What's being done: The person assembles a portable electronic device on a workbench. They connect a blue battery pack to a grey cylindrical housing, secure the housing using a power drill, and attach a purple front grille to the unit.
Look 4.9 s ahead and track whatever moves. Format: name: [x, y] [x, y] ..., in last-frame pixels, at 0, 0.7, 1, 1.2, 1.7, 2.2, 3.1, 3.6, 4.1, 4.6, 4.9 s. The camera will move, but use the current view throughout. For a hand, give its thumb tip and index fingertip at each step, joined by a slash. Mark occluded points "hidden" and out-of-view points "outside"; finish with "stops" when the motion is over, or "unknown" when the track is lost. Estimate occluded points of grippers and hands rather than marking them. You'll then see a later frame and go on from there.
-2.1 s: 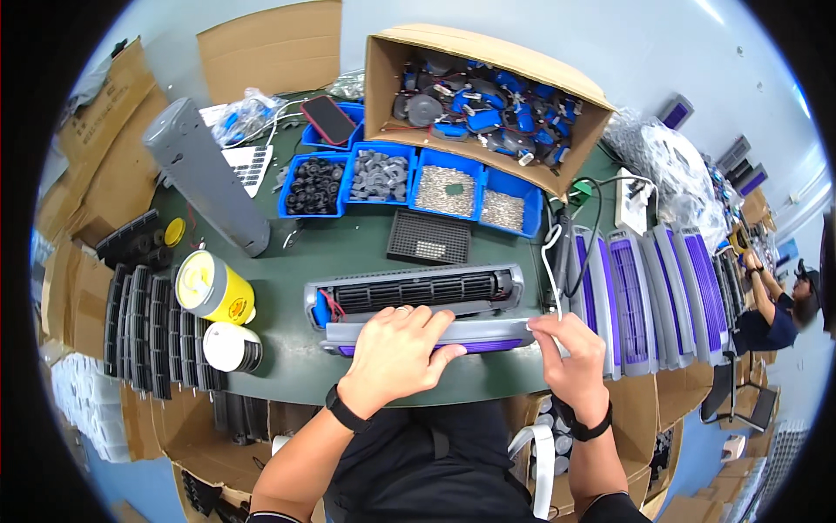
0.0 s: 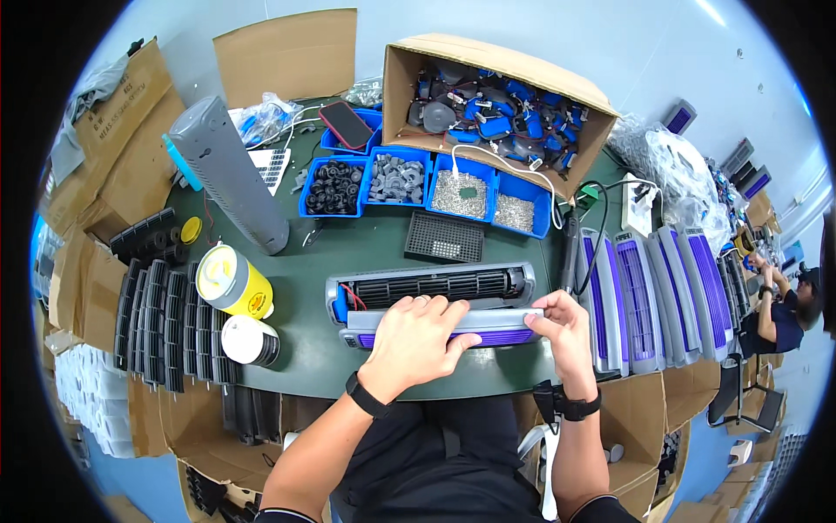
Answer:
grey panel with purple grille: [441, 327] [451, 332] [451, 338] [450, 341] [450, 341] [439, 343] [446, 355] [446, 337] stops
grey fan housing with black rotor and blue battery: [430, 288] [430, 288] [430, 288] [430, 288] [430, 288] [438, 286] [436, 250] [273, 235] [274, 280] [298, 286] [298, 286]
black electric screwdriver: [570, 251] [570, 251] [570, 251] [570, 251] [570, 251] [570, 251] [570, 251] [570, 251] [564, 254] [616, 273] [629, 286]
left hand: [475, 341]/[459, 310] [479, 341]/[465, 311] [481, 347]/[468, 319] [482, 350]/[467, 322] [481, 353]/[466, 325] [412, 360]/[390, 327] [385, 303]/[378, 229] [308, 276]/[250, 265] [302, 306]/[265, 288] [389, 421]/[366, 374] [494, 377]/[514, 317]
right hand: [527, 319]/[534, 308] [538, 316]/[538, 306] [539, 327]/[531, 321] [539, 333]/[530, 324] [536, 336]/[527, 327] [523, 338]/[516, 328] [517, 387]/[525, 366] [547, 314]/[573, 273] [553, 259]/[575, 251] [605, 247]/[605, 222] [690, 275]/[619, 224]

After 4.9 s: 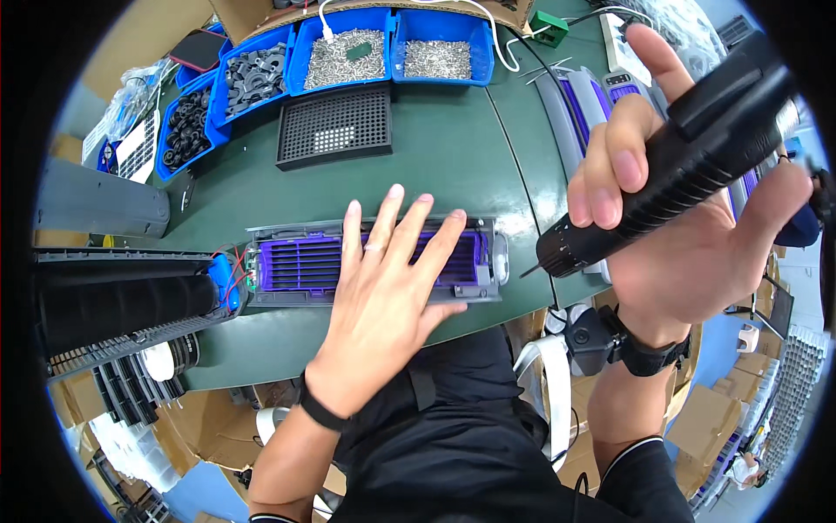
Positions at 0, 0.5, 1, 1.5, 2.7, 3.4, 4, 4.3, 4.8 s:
grey panel with purple grille: [375, 261] [378, 253] [364, 238] [375, 247] [373, 275] [378, 261] [379, 258] stops
black electric screwdriver: [673, 163] [656, 146] hidden hidden [670, 167] [670, 173] [663, 171] [664, 170] [672, 161]
left hand: [452, 310]/[460, 217] [465, 283]/[450, 213] [434, 205]/[429, 203] [451, 273]/[445, 242] [476, 316]/[462, 293] [464, 304]/[462, 274] [467, 293]/[475, 275] [468, 293]/[477, 277] [488, 295]/[486, 252]
right hand: [796, 172]/[628, 30] [767, 135]/[578, 33] unknown

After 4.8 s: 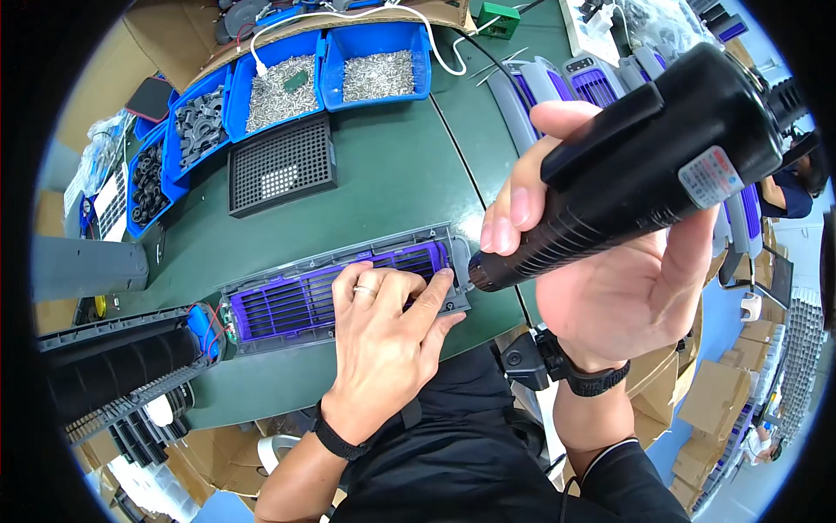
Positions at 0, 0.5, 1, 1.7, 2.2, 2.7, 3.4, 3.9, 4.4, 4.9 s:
black electric screwdriver: [634, 170] [620, 186] [626, 184] [617, 198] [613, 206] [598, 276] [584, 296] [625, 282] [623, 267] [609, 276]
left hand: [454, 319]/[445, 277] [448, 317]/[447, 277] [443, 315]/[443, 282] [442, 317]/[444, 283] [444, 317]/[441, 290] [493, 350]/[467, 337] [495, 372]/[483, 339] [442, 333]/[442, 268] [442, 323]/[446, 283] [440, 325]/[448, 284]
right hand: [734, 197]/[553, 84] [717, 221]/[541, 133] [723, 215]/[570, 90] [725, 226]/[538, 110] [718, 225]/[529, 116] [741, 285]/[579, 232] [738, 306]/[575, 266] [727, 389]/[592, 199] [714, 379]/[577, 184] [645, 383]/[531, 188]

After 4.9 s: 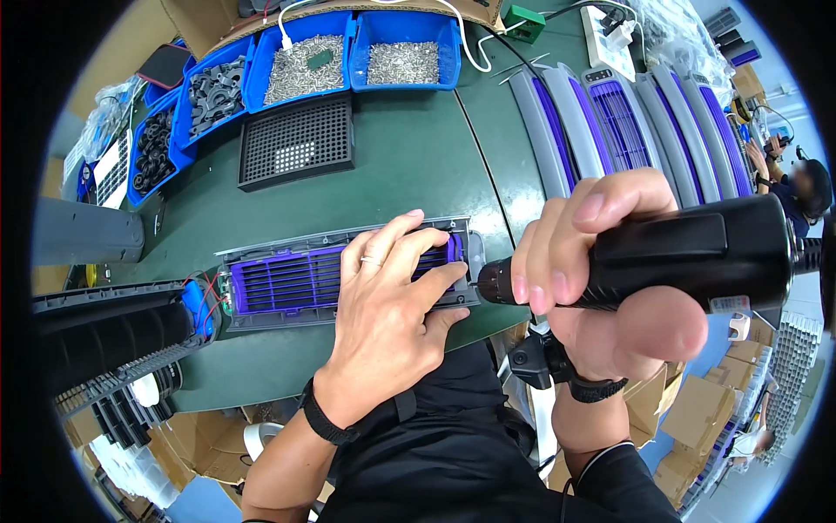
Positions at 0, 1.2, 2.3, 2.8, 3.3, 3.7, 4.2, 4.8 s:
black electric screwdriver: [647, 261] [638, 280] [647, 288] [644, 280] [639, 272] [636, 264] [637, 263] [628, 263]
left hand: [447, 316]/[460, 274] [458, 310]/[457, 277] [458, 309]/[458, 277] [457, 311]/[457, 286] [457, 310]/[455, 287] [457, 312]/[459, 278] [456, 310]/[451, 290] [459, 310]/[461, 280]
right hand: [687, 352]/[569, 181] [679, 372]/[541, 183] [742, 290]/[505, 225] [742, 299]/[512, 215] [720, 279]/[543, 211] [714, 278]/[544, 217] [715, 281]/[552, 223] [711, 277]/[556, 226]

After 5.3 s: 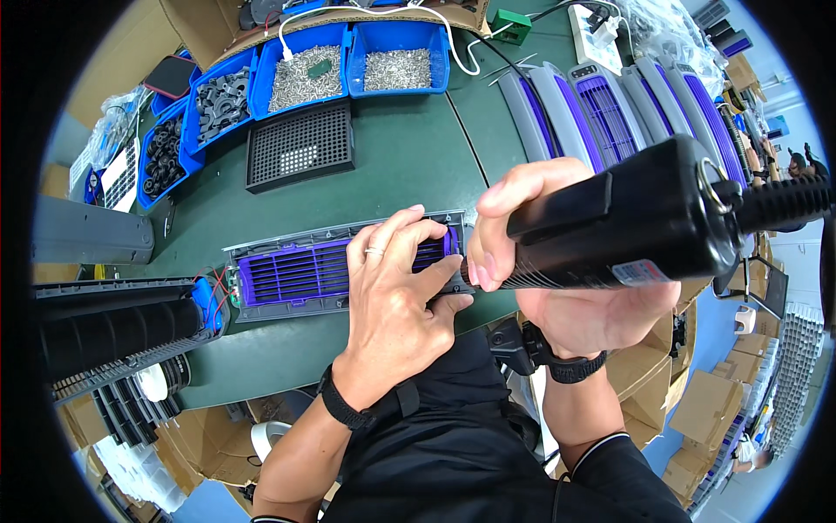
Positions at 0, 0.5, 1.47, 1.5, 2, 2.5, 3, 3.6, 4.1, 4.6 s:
grey panel with purple grille: [350, 267] [350, 267] [357, 314] [354, 314] [330, 353] [349, 328] [354, 312] [352, 313] [344, 320] [344, 327]
black electric screwdriver: [606, 225] [606, 219] [510, 166] [510, 169] [497, 172] stops
left hand: [454, 301]/[456, 270] [453, 303]/[449, 276] [409, 308]/[418, 269] [410, 311]/[418, 271] [418, 347]/[420, 300] [467, 349]/[460, 325] [502, 328]/[464, 324] [499, 336]/[461, 334] [498, 350]/[482, 323] [494, 349]/[476, 329]
right hand: [696, 254]/[534, 210] [703, 257]/[533, 209] [501, 182]/[514, 122] [501, 184]/[513, 126] [436, 330]/[434, 225] [415, 337]/[418, 288] [408, 345]/[403, 299] [397, 357]/[385, 310] [382, 369]/[364, 322] [378, 375]/[355, 328]

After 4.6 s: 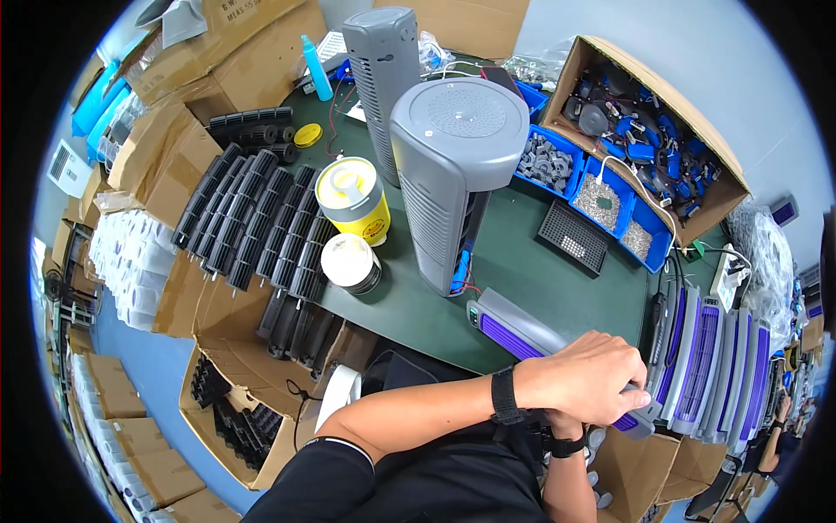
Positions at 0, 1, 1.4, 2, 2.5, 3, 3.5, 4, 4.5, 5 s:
grey panel with purple grille: [556, 356] [552, 376] [553, 402] [539, 411] [528, 406] [563, 397] [710, 334] [746, 271] [755, 330] [764, 288]
grey fan housing with black rotor and blue battery: [448, 196] [448, 196] [448, 196] [448, 196] [448, 196] [448, 187] [520, 258] [546, 280] [583, 337] [597, 327]
left hand: [636, 402]/[623, 394] [611, 424]/[616, 408] [548, 468]/[580, 440] [520, 485]/[549, 450] [543, 451]/[557, 398] [488, 128]/[448, 43] [453, 195]/[428, 158] [493, 373]/[467, 264] [484, 277]/[486, 237] [513, 276]/[509, 225]
right hand: [556, 393]/[552, 361] [548, 396]/[532, 359] [540, 409]/[519, 370] [530, 392]/[510, 368] [527, 399]/[514, 376] [561, 413]/[540, 379] [738, 348]/[720, 319] [802, 272]/[779, 248] [820, 308]/[797, 283] [815, 271]/[795, 258]

